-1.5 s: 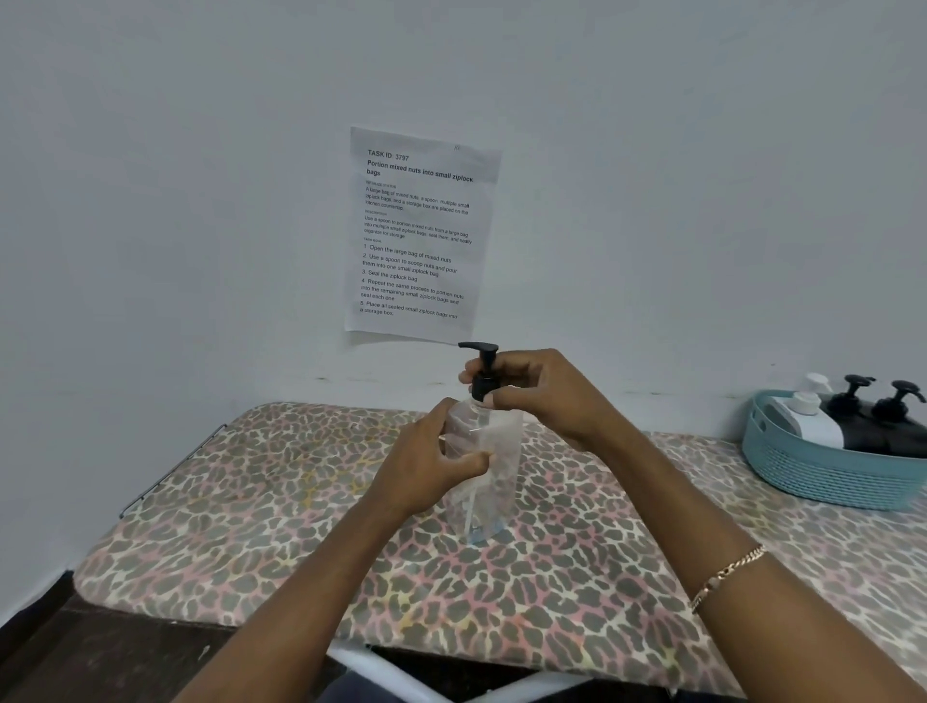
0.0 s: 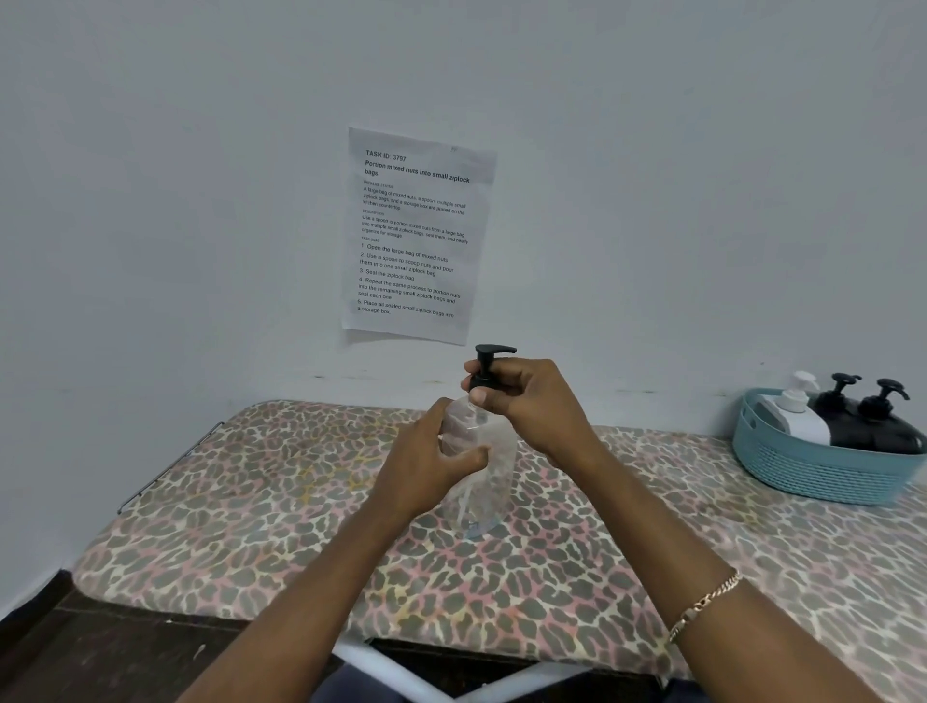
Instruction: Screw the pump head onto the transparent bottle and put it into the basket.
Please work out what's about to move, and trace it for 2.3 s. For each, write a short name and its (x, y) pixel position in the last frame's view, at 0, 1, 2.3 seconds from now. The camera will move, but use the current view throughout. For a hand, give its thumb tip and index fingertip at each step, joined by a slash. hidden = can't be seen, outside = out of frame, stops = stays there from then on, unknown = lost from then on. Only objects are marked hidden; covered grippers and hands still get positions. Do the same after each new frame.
transparent plastic bottle: (478, 467) (489, 456) (729, 409)
black pump head: (487, 368) (504, 364) (744, 335)
left hand: (488, 450)/(472, 418) (497, 440)/(473, 399) (740, 398)/(704, 368)
right hand: (479, 395)/(472, 374) (512, 446)/(518, 379) (724, 398)/(766, 383)

